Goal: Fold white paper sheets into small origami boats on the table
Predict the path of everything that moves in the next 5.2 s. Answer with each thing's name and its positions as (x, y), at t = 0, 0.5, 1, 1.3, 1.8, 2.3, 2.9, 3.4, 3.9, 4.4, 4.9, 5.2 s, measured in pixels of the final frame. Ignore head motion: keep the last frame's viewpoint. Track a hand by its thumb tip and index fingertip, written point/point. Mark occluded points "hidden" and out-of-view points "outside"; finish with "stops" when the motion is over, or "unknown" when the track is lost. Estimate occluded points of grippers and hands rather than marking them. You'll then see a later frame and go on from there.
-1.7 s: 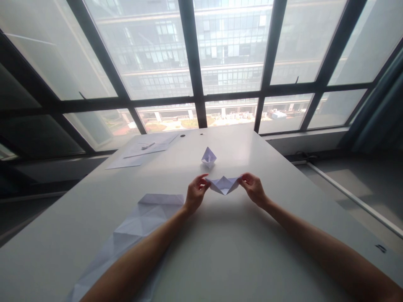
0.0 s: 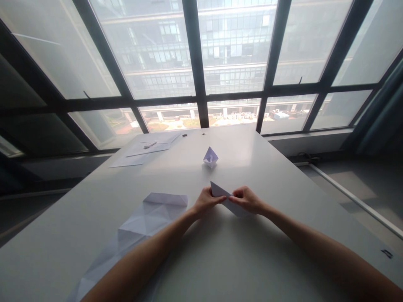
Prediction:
white origami paper boat: (227, 200) (228, 196) (227, 194) (229, 196) (230, 198) (228, 193) (230, 196) (231, 198) (230, 197) (233, 193) (230, 198) (228, 199)
left hand: (228, 197)/(225, 196) (227, 196)/(227, 195) (228, 195)/(225, 195) (230, 198)/(226, 197) (228, 194)/(226, 197) (228, 196)/(225, 192) (229, 198)/(226, 195) (224, 189)/(224, 197) (223, 187)/(224, 197) (225, 189)/(218, 190) (228, 193)/(222, 197) (226, 193)/(220, 194)
right hand: (228, 198)/(237, 205) (228, 199)/(232, 201) (228, 207)/(226, 197) (226, 202)/(225, 203) (228, 193)/(229, 202) (228, 203)/(224, 196) (229, 193)/(231, 200) (229, 194)/(233, 202) (228, 201)/(227, 200) (230, 191)/(236, 198) (229, 191)/(231, 203) (229, 192)/(225, 197)

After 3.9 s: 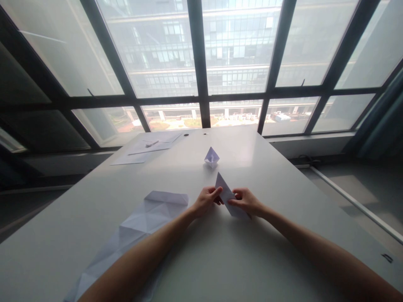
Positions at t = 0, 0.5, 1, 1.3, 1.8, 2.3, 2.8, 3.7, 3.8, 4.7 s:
left hand: (223, 188)/(224, 197) (225, 190)/(218, 190) (228, 194)/(222, 197) (226, 193)/(220, 195) (223, 195)/(220, 193) (223, 196)/(221, 191) (226, 195)/(223, 190) (226, 195)/(224, 184) (227, 195)/(224, 183) (211, 184)/(212, 180)
right hand: (227, 202)/(227, 201) (230, 192)/(236, 199) (229, 192)/(231, 204) (229, 193)/(225, 198) (233, 196)/(228, 195) (237, 197)/(230, 195) (233, 194)/(231, 191) (233, 194)/(229, 186) (232, 195)/(229, 186) (239, 184)/(239, 188)

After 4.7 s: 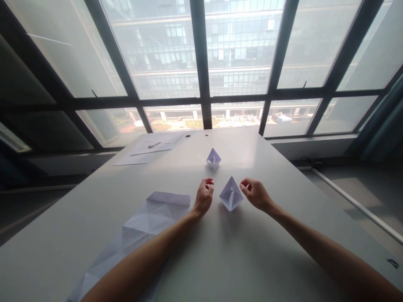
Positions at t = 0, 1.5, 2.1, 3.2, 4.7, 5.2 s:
white origami paper boat: (231, 195) (233, 159) stops
creased white paper sheet: (145, 230) (145, 230) (145, 230) (145, 230) (156, 240) (159, 229)
left hand: (213, 185)/(213, 181) (214, 189)/(215, 184) (214, 189)/(214, 184) (214, 190)/(215, 183) (176, 189)/(181, 189) (171, 191)/(175, 190)
right hand: (241, 186)/(241, 189) (234, 157)/(237, 155) (233, 155)/(236, 155) (234, 159)/(236, 158) (185, 201)/(185, 198) (197, 182)/(197, 183)

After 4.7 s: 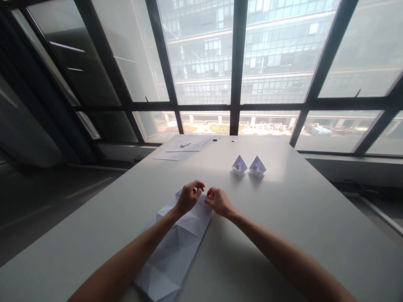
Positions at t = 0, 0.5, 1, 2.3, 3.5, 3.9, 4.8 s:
creased white paper sheet: (183, 231) (196, 220) (259, 229) (253, 227) (252, 216) (254, 215) (258, 213)
left hand: (200, 188)/(205, 188) (196, 189)/(200, 189) (225, 195)/(230, 192) (241, 227)/(247, 207) (239, 213)/(243, 208) (236, 207)/(239, 208) (235, 200)/(241, 195)
right hand: (205, 201)/(206, 197) (220, 185)/(219, 186) (271, 193)/(270, 194) (261, 219)/(258, 202) (266, 221)/(260, 208) (267, 211)/(265, 213) (277, 204)/(278, 191)

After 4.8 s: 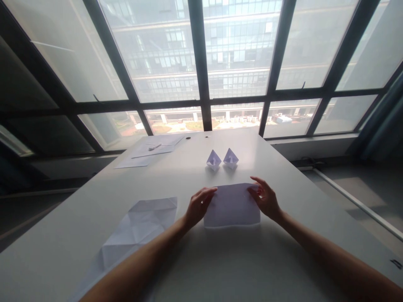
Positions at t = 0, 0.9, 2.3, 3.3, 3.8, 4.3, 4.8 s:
creased white paper sheet: (232, 204) (236, 201) (230, 214) stops
left hand: (212, 196)/(217, 190) (215, 197)/(217, 191) (227, 224)/(231, 199) (227, 223)/(231, 202) (223, 217)/(230, 206) (224, 219)/(233, 204) (226, 227)/(232, 202)
right hand: (250, 190)/(250, 179) (251, 189)/(250, 181) (232, 214)/(230, 194) (246, 199)/(239, 188) (240, 204)/(233, 199) (240, 205)/(232, 202) (239, 207)/(232, 195)

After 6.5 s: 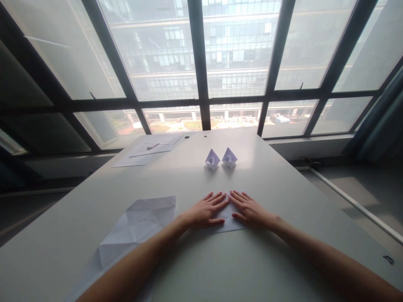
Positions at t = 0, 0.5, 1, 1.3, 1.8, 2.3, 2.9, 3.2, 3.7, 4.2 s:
right hand: (233, 215)/(227, 196) (234, 209)/(231, 192) (235, 207)/(233, 192) unknown

